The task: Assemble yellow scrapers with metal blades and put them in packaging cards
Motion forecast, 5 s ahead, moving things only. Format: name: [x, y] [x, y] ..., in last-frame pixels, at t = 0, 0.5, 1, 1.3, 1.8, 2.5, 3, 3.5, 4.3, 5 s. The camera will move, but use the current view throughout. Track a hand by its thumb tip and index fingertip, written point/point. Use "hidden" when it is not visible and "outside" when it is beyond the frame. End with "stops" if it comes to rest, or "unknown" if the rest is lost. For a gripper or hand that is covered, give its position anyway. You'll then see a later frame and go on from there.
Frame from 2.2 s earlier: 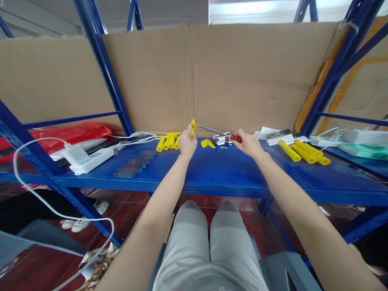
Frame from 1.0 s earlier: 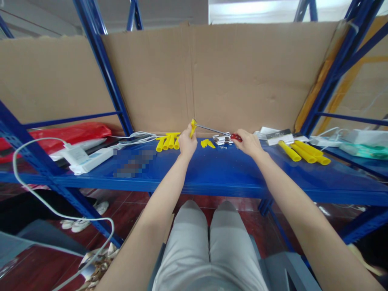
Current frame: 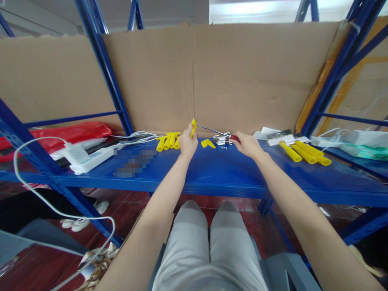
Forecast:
red-handled screwdriver: [224, 134] [223, 136] [223, 136] [223, 137] [231, 149] [236, 151] [242, 151] stops
yellow scraper: [193, 129] [194, 130] [194, 130] [194, 130] [197, 134] [183, 160] [201, 150] [197, 160] [200, 157] [202, 158]
left hand: [194, 133]/[193, 122] [194, 134]/[194, 123] [194, 134]/[194, 123] [194, 133]/[194, 122] [196, 136]/[200, 126] [197, 150]/[199, 147] [201, 153]/[199, 145] [199, 153]/[204, 147] [194, 142]/[197, 138] [201, 145]/[204, 143]
right hand: [230, 139]/[231, 138] [230, 142]/[230, 141] [229, 142]/[230, 142] [229, 143]/[230, 145] [233, 151]/[233, 152] [238, 154]/[238, 155] [243, 154]/[245, 153] unknown

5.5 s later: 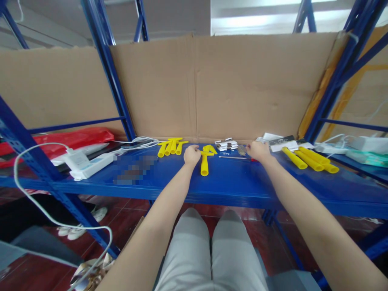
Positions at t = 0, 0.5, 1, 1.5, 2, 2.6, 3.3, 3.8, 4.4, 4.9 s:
black and white packaging card: hidden [224, 141] [222, 143] [222, 142] [221, 141] [212, 141] [209, 142] [209, 141] [207, 141] [212, 138]
left hand: [195, 150]/[199, 147] [198, 152]/[202, 148] [199, 151]/[203, 148] [199, 150]/[203, 147] [199, 151]/[204, 147] [204, 142]/[207, 147] [208, 143]/[205, 145] [202, 142]/[201, 143] [198, 141]/[197, 143] [202, 139]/[201, 143]
right hand: [247, 147]/[246, 149] [236, 143]/[237, 138] [227, 145]/[222, 142] [223, 146]/[221, 147] [224, 141]/[221, 142] [216, 142]/[211, 142] [213, 146]/[207, 143] [220, 139]/[219, 139] [218, 141]/[219, 142] [217, 140]/[219, 143]

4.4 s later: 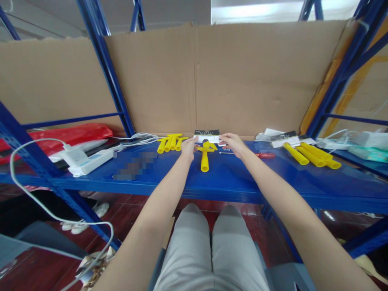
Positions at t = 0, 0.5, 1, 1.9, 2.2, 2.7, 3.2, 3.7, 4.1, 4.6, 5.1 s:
yellow scraper: [205, 159] [205, 159] [205, 160] [205, 153] [203, 147] [197, 144] [192, 143] [192, 137] [194, 136] [203, 135] [219, 148]
black and white packaging card: [207, 137] [212, 134] [224, 130] [221, 129] [221, 130] [212, 139] [212, 139] [210, 141] [211, 139] [211, 140] [212, 143]
left hand: [198, 137]/[197, 138] [202, 135]/[202, 139] [205, 146]/[201, 149] [206, 145]/[203, 145] [203, 141]/[202, 142] [195, 140]/[197, 141] [189, 139]/[192, 141] [195, 137]/[198, 138] [199, 134]/[199, 136] [208, 136]/[209, 137] [210, 139]/[211, 142]
right hand: [219, 137]/[220, 138] [218, 135]/[219, 138] [230, 124]/[230, 132] [228, 122]/[226, 128] [228, 122]/[226, 129] [218, 128]/[220, 137] [218, 128]/[220, 137] [216, 130]/[218, 138] [218, 129]/[220, 137] [219, 130]/[220, 138] [218, 133]/[221, 141]

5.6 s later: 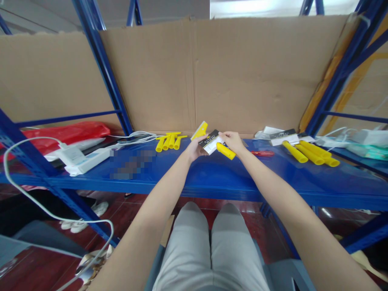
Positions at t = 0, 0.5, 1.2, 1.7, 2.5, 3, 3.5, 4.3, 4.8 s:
yellow scraper: [218, 146] [216, 145] [211, 142] [211, 141] [213, 145] [220, 147] [223, 146] [215, 145] [216, 143]
black and white packaging card: [211, 141] [210, 140] [205, 138] [206, 136] [208, 139] [209, 135] stops
left hand: [208, 134]/[209, 137] [206, 137]/[207, 136] [201, 135]/[201, 133] [197, 137]/[195, 132] [200, 137]/[200, 135] [202, 132]/[207, 133] [207, 138]/[206, 134] [199, 138]/[198, 132] [199, 132]/[198, 133]
right hand: [218, 132]/[219, 139] [212, 138]/[214, 139] [210, 136]/[213, 139] [212, 137]/[215, 145] [211, 140]/[209, 138] [213, 141]/[214, 131] [214, 140]/[217, 130] [213, 146]/[207, 138] [216, 144]/[208, 135]

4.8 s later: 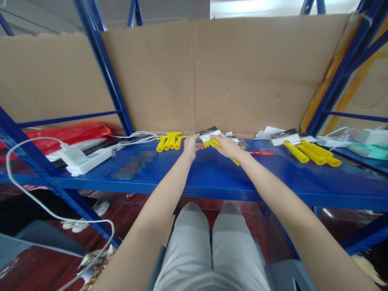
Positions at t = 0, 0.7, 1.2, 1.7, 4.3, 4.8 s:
yellow scraper: [217, 143] [225, 138] [259, 142] [287, 144] [291, 153] [291, 153]
black and white packaging card: [209, 133] [216, 127] [252, 133] [282, 138] stops
right hand: [216, 144]/[208, 135] [223, 139]/[216, 128] unknown

